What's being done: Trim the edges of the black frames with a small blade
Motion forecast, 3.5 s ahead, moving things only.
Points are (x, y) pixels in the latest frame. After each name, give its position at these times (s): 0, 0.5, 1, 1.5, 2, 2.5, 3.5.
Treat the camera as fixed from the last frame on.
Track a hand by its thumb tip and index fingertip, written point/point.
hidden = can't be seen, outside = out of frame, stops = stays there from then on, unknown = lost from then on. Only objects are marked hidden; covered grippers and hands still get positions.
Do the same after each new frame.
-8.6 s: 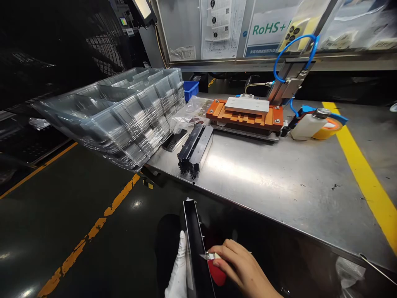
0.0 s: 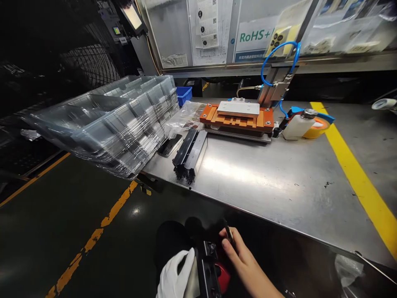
black plastic frame: hidden (195, 269) (195, 266) (186, 255) (171, 261) (172, 262) (177, 265)
small metal blade: (229, 234) (225, 243) (221, 252) (217, 261) (211, 268) (219, 253) (219, 259)

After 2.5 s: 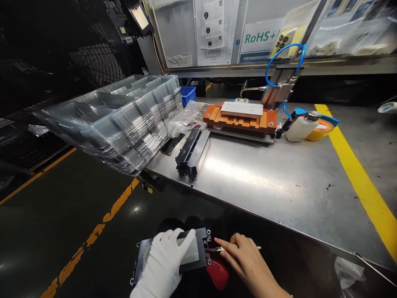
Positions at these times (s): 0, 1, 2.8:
small metal blade: (219, 249) (219, 255) (213, 262)
left hand: (174, 256)/(192, 231) (175, 270)/(196, 241) unknown
right hand: (222, 252)/(214, 240) (221, 256)/(213, 251) (206, 292)/(220, 273)

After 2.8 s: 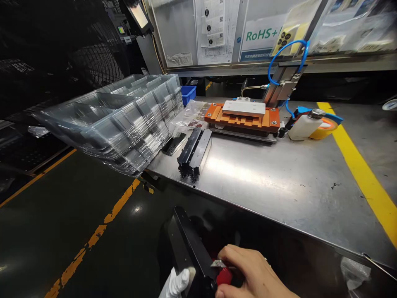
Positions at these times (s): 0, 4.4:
right hand: (213, 296)/(226, 275) (206, 281)/(224, 277)

